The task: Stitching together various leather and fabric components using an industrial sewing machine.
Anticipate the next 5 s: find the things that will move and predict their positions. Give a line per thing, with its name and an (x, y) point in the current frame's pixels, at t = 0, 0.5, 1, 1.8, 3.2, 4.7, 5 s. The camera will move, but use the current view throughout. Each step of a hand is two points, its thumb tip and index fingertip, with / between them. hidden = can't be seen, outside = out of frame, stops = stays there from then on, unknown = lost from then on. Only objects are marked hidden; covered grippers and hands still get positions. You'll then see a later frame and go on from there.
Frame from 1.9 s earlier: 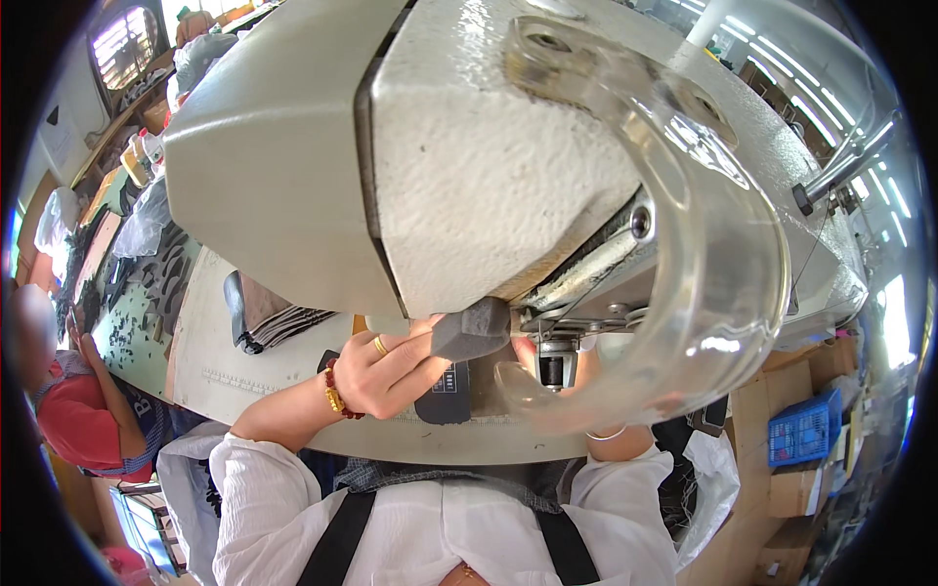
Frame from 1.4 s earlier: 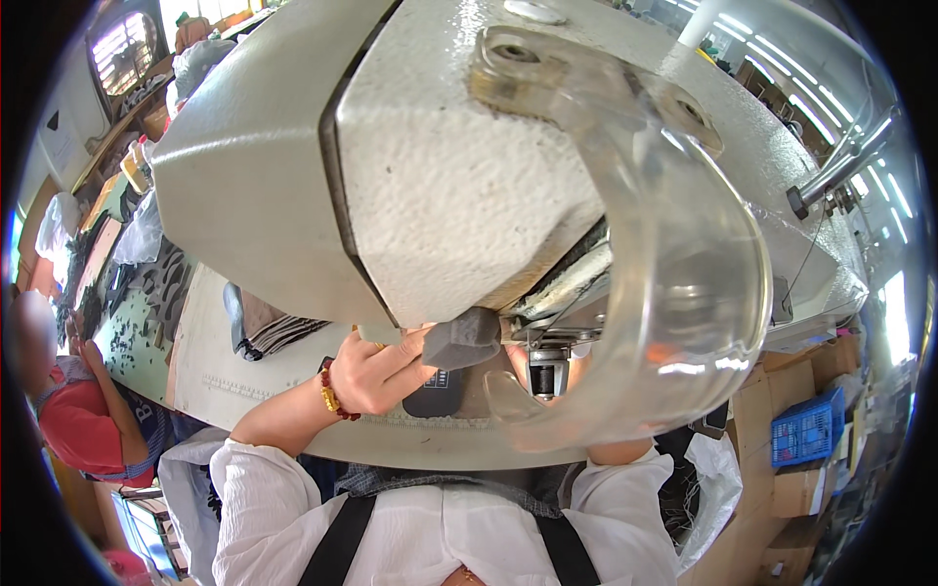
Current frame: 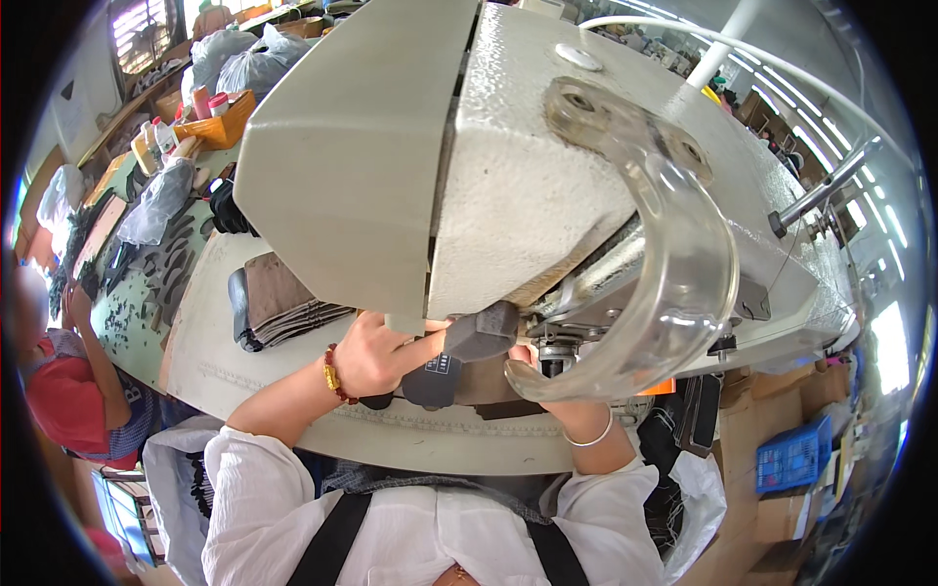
brown shoe tongue with black label top: (463, 381) (452, 370) (480, 370) (480, 377) hidden hidden hidden
left hand: (419, 351)/(438, 339) (430, 353)/(438, 328) (429, 367)/(447, 355) (428, 372)/(442, 362) (423, 339)/(430, 337) (431, 271)/(429, 255) (427, 213)/(430, 206)
right hand: (522, 349)/(523, 325) (473, 401)/(471, 384) (486, 405)/(484, 402) (470, 411)/(465, 408) (501, 364)/(479, 346) (568, 501)/(583, 499) outside

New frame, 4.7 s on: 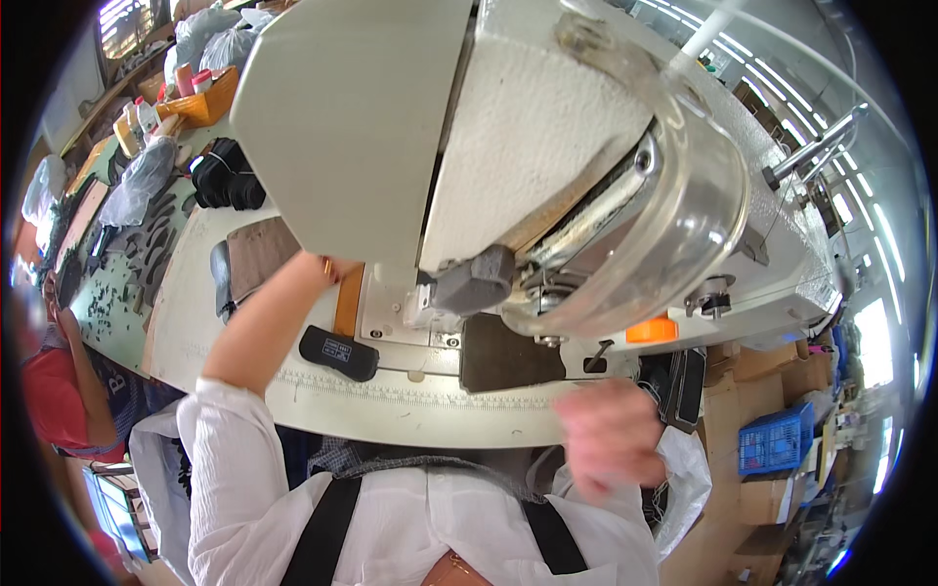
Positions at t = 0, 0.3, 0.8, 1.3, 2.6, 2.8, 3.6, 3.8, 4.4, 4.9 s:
brown shoe tongue with black label top: hidden hidden (247, 211) (224, 204) (385, 396) (390, 400) (402, 408) (403, 411) (425, 433) (439, 421)
left hand: (417, 237)/(415, 221) (412, 180)/(416, 174) (261, 236)/(280, 234) (218, 235)/(238, 227) (314, 384)/(321, 391) (325, 382)/(336, 382) (341, 397)/(361, 381) (341, 402)/(363, 379) (376, 388)/(380, 373) (403, 389)/(406, 377)
right hand: (563, 468)/(579, 465) outside outside outside (419, 394)/(401, 354) (422, 397)/(403, 358) (426, 396)/(413, 363) (425, 397)/(412, 364) (431, 426)/(433, 367) (456, 391)/(445, 377)

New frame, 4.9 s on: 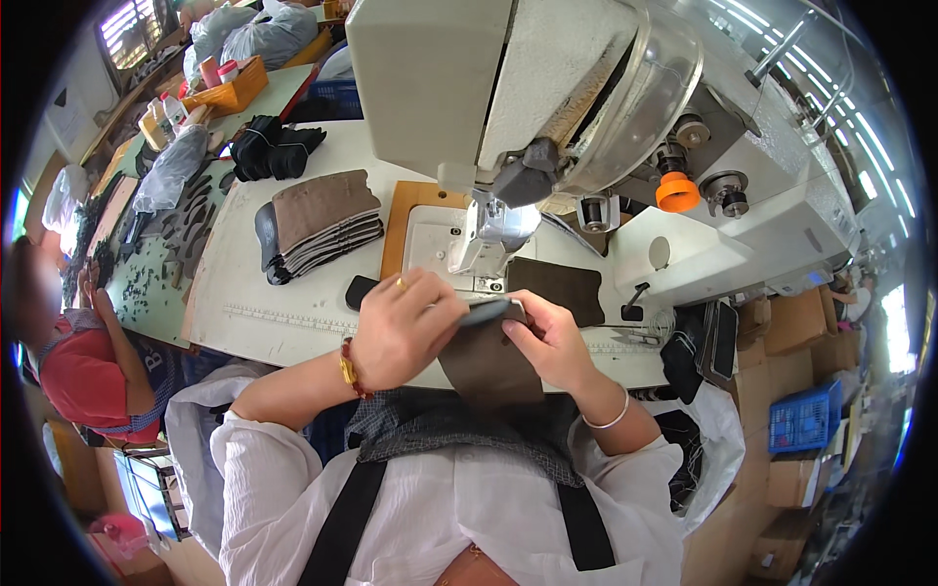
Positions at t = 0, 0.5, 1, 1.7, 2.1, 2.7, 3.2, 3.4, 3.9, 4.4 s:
brown shoe tongue with black label top: (487, 356) (474, 371) (469, 370) (493, 327) (502, 326) (506, 326) (519, 314) (514, 312) (488, 329) (487, 331)
brown shoe tongue with dark top: (318, 207) (318, 207) (318, 207) (318, 207) (318, 207) (318, 207) (318, 207) (318, 207) (319, 202) (283, 154)
left hand: (451, 325)/(455, 309) (444, 342)/(451, 337) (449, 339)/(447, 332) unknown
right hand: (502, 328)/(491, 314) (494, 347)/(479, 324) (491, 353)/(478, 328) (523, 309)/(509, 290) (529, 308)/(515, 288) (526, 325)/(520, 302) (513, 360)/(508, 352) (509, 360)/(499, 349) (516, 346)/(503, 327) (516, 345)/(503, 323)

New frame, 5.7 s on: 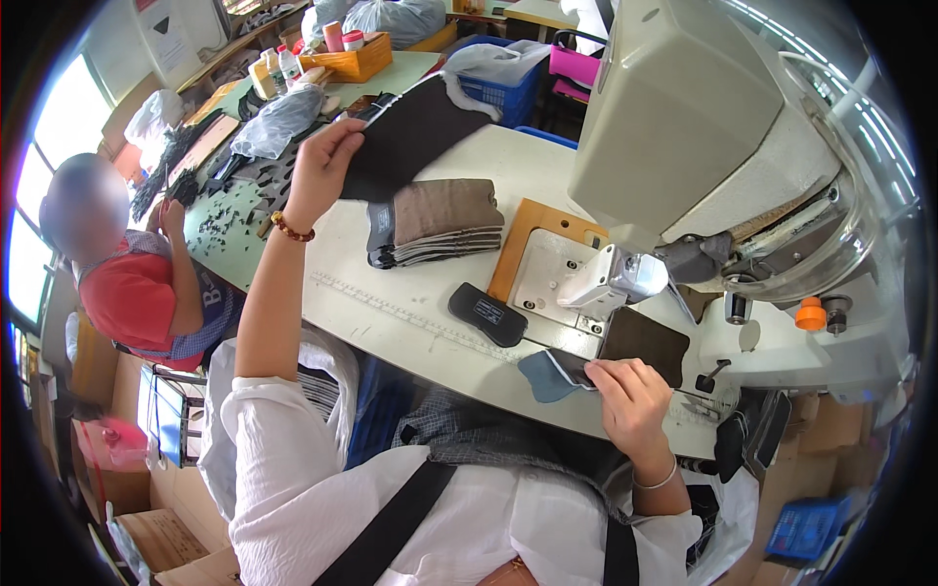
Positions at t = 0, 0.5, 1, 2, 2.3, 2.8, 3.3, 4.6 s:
brown shoe tongue with black label top: (569, 372) (576, 368) (581, 368) (581, 390) (524, 335) (442, 197) (438, 203) (446, 200)
brown shoe tongue with dark top: (410, 135) (450, 202) (444, 204) (444, 204) (444, 204) hidden hidden hidden
brown fabric panel: (645, 341) (645, 341) (645, 341) (645, 341) (645, 341) (645, 341) (645, 341) (631, 357)
left hand: (359, 137)/(366, 130) (417, 230)/(434, 210) (420, 240)/(433, 217) (526, 428)/(556, 330) (462, 307)/(463, 287) (397, 190)/(394, 187) (389, 200)/(385, 199) (468, 303)/(486, 286)
right hand: (604, 383)/(596, 365) (599, 376)/(592, 358) (595, 377)/(593, 363) (586, 389)/(583, 380) (559, 363)/(560, 333) (629, 368)/(639, 342) (635, 371)/(655, 323) (648, 331)/(646, 322)

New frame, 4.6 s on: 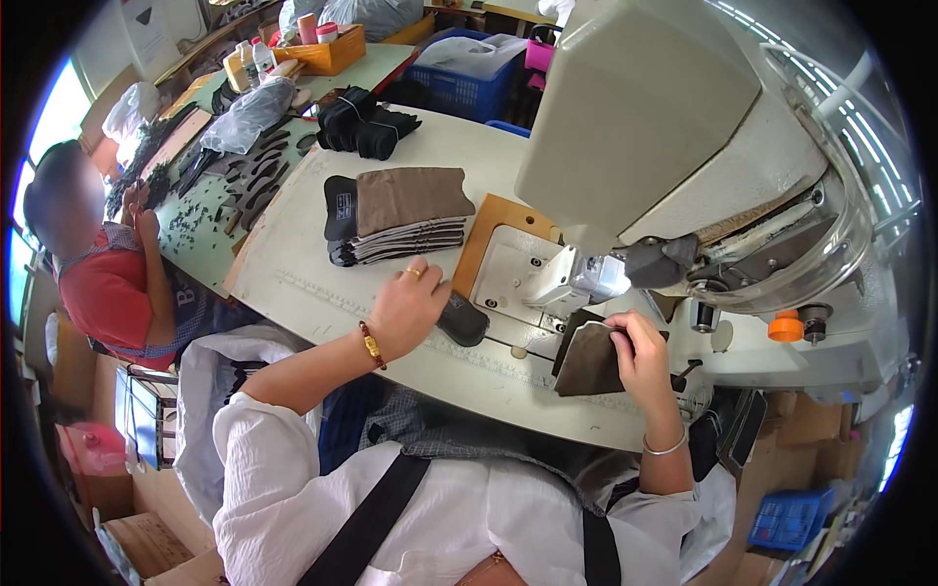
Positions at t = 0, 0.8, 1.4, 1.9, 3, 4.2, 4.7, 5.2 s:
brown fabric panel: (592, 360) (649, 330) (633, 323) (624, 326) (622, 326) (666, 298) (646, 307) hidden
black leather piece with printed label: (459, 316) (577, 334) (559, 322) (558, 321) (554, 317) (570, 332) (561, 333) hidden
left hand: (429, 302)/(448, 283) (542, 304)/(565, 302) (529, 298)/(541, 293) (529, 294)/(545, 289) (527, 296)/(551, 285) (539, 316)/(564, 310) (522, 312)/(542, 310) (536, 293)/(553, 272)
right hand: (615, 331)/(612, 321) (622, 326)/(602, 305) (634, 342)/(606, 333) (609, 332)/(613, 316) (576, 345)/(583, 307) (592, 353)/(586, 342) (589, 349)/(573, 338) (559, 345)/(569, 329)

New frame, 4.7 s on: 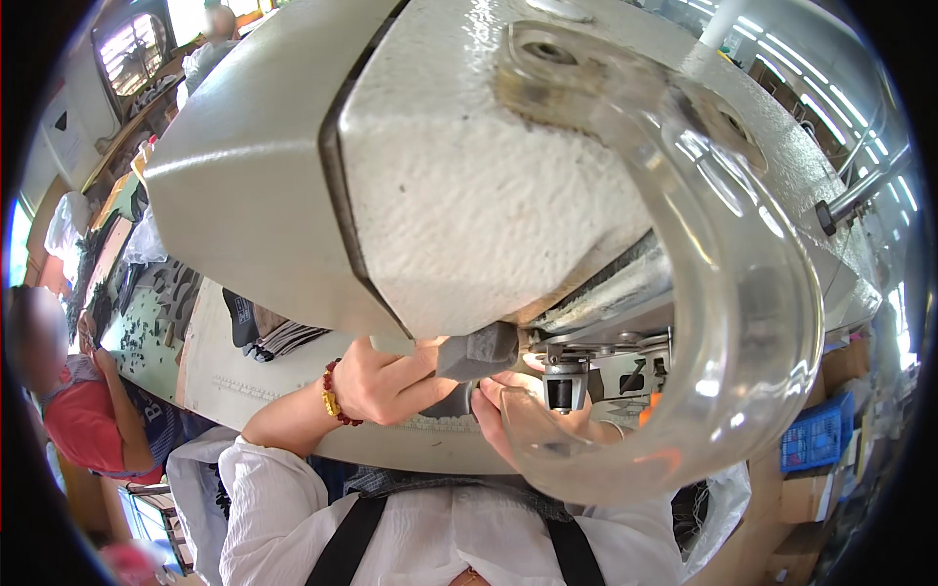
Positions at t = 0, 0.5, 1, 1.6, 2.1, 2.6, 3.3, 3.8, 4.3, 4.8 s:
brown fabric panel: (498, 382) hidden hidden hidden hidden hidden hidden hidden hidden (379, 265)
black leather piece with printed label: (450, 400) hidden hidden hidden hidden hidden hidden hidden hidden (323, 289)
left hand: (422, 376)/(438, 371) (441, 346)/(451, 321) (437, 354)/(450, 333) (425, 358)/(452, 354) (432, 362)/(449, 360) (436, 363)/(439, 356) (424, 350)/(433, 347) (428, 340)/(425, 322) (439, 289)/(453, 265) (329, 268)/(340, 265)
right hand: (502, 395)/(479, 391) (471, 398)/(476, 381) (485, 390)/(486, 383) (507, 366)/(493, 361) (533, 335)/(487, 344) (488, 391)/(496, 380) (517, 405)/(525, 382) (505, 398)/(512, 364) (545, 321)/(529, 318) (467, 415)/(460, 411)

